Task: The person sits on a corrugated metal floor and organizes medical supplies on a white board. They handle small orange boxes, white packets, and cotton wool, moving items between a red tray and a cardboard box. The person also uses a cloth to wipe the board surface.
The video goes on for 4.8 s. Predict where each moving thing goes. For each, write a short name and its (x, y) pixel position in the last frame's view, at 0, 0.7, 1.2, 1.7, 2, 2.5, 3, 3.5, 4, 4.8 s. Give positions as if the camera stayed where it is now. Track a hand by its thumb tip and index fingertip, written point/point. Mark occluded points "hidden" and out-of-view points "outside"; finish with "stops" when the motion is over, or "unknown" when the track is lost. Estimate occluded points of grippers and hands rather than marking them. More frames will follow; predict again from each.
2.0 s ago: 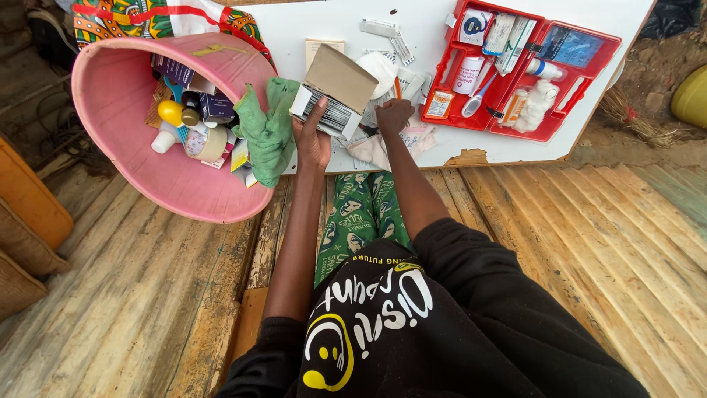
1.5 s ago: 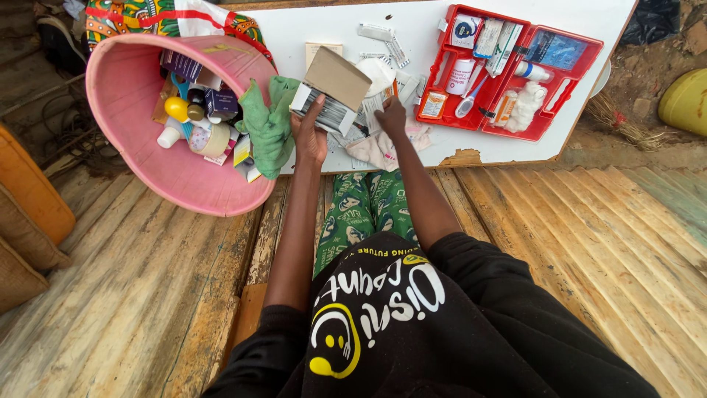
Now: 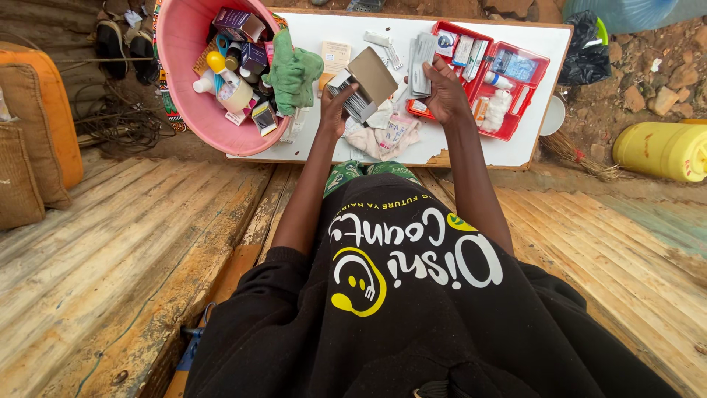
open cardboard box of packets: (362, 85) (370, 72) (374, 75) (372, 78) (375, 78) (374, 85) (366, 79) (358, 72) (363, 68) (360, 54)
stack of long white packets: (421, 64) (372, 71) (367, 71) (363, 87) (365, 88) hidden hidden hidden hidden hidden
left hand: (353, 88)/(345, 78) (360, 73)/(347, 67) (357, 75)/(350, 69) (348, 72)/(345, 70) (350, 77)/(348, 69) (368, 86)/(355, 69) (360, 78)/(341, 64) (354, 76)/(334, 59) (359, 72)/(338, 47) (354, 53)/(332, 38)
right hand: (426, 66)/(421, 56) (379, 82)/(382, 75) (375, 81)/(381, 75) (369, 101)/(375, 97) (370, 101)/(374, 99) (379, 108)/(376, 93) (364, 100)/(366, 93) (366, 92)/(413, 57) (364, 92)/(373, 82) (365, 75)/(371, 65)

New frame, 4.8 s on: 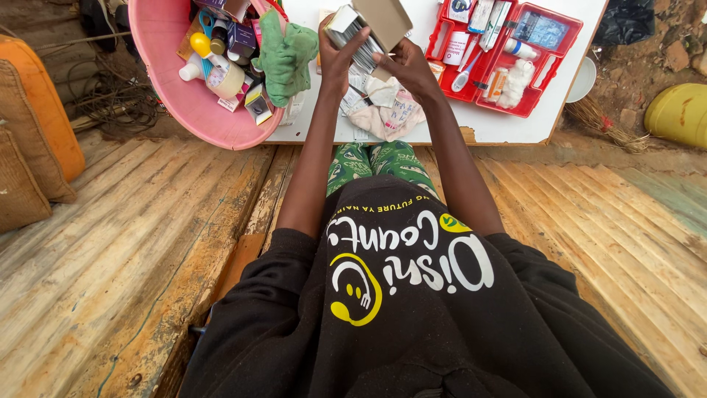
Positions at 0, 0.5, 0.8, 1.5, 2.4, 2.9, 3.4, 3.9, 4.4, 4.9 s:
open cardboard box of packets: (368, 33) (336, 23) (342, 20) (347, 31) (353, 32) (357, 35) (359, 35) (356, 35) (350, 6) (343, 2)
bunch of small white packets: hidden hidden hidden hidden hidden (378, 91) (377, 87) (364, 96) (372, 41) (367, 30)
pale pink printed cloth: (383, 113) (383, 113) (383, 113) (393, 112) (403, 87) (402, 101) stops
left hand: (361, 34)/(335, 13) (332, 27)/(309, 15) (338, 24)/(316, 13) (344, 36)/(323, 26) (350, 34)/(330, 25) (354, 39)/(332, 27) (355, 37)/(336, 28) (353, 39)/(334, 30) (347, 2)/outside (341, 3)/outside
right hand: (373, 59)/(380, 44) (376, 95)/(386, 86) (378, 87)/(389, 86) (397, 83)/(406, 72) (384, 91)/(389, 88) (362, 116)/(396, 125) (366, 114)/(384, 119) (358, 119)/(364, 119) (369, 82)/(382, 71) (342, 97)/(332, 84)

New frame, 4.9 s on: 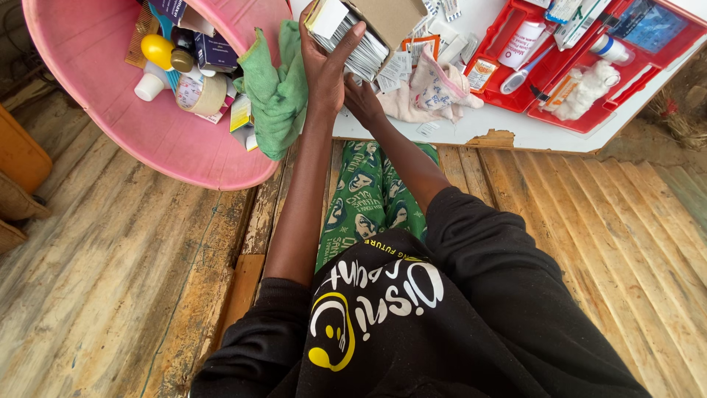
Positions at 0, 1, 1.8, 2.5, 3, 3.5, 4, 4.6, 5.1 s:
open cardboard box of packets: (362, 29) (360, 29) (357, 40) (406, 114) (380, 118) (386, 140) (406, 129) (411, 125) (410, 152)
bunch of small white packets: (392, 73) (388, 89) (396, 88) (452, 100) (431, 126) (445, 177) (440, 213) (430, 276) (415, 275)
left hand: (358, 35)/(326, 3) (357, 37)/(325, 5) (353, 51)/(327, 22) (401, 125)/(397, 104) (369, 125)/(363, 104) (374, 138)/(376, 118) (384, 132)/(387, 116) (404, 132)/(398, 111) (397, 121)/(380, 100)
right hand: (352, 100)/(340, 83) (376, 88)/(384, 82) (406, 85)/(417, 73) (423, 106)/(425, 90) (428, 102)/(444, 106) (443, 139)/(445, 123) (414, 149)/(417, 125) (431, 212)/(434, 195) (424, 208)/(432, 201)

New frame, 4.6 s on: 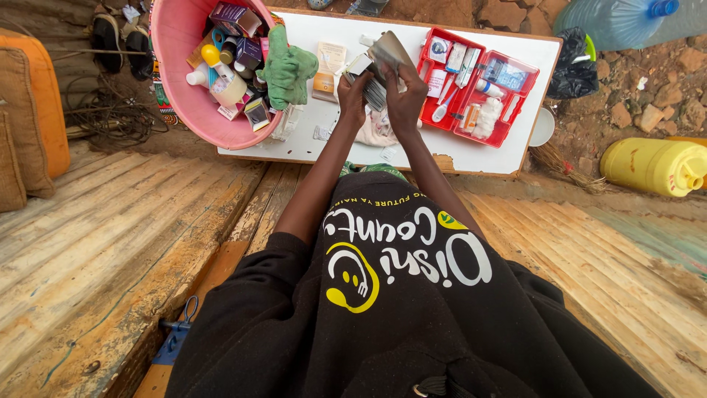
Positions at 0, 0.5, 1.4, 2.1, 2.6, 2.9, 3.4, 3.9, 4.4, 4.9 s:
bunch of small white packets: (384, 57) (377, 69) (377, 72) (369, 82) (367, 78) (377, 75) (377, 83) (377, 75) (366, 76) (372, 75)
left hand: (369, 73)/(364, 67) (364, 66)/(352, 60) (358, 60)/(350, 56) (356, 67)/(350, 59) (348, 59)/(343, 53) (364, 68)/(352, 50) (377, 77)/(356, 52) (364, 66)/(350, 52) (350, 55)/(349, 53) (362, 62)/(356, 58)
right hand: (385, 67)/(387, 67) (382, 76)/(387, 74) (380, 88)/(390, 78) (375, 81)/(380, 76) (383, 74)/(390, 68) (387, 79)/(394, 82) (381, 77)/(387, 71) (386, 74)/(393, 82) (376, 81)/(383, 85) (378, 79)/(386, 81)

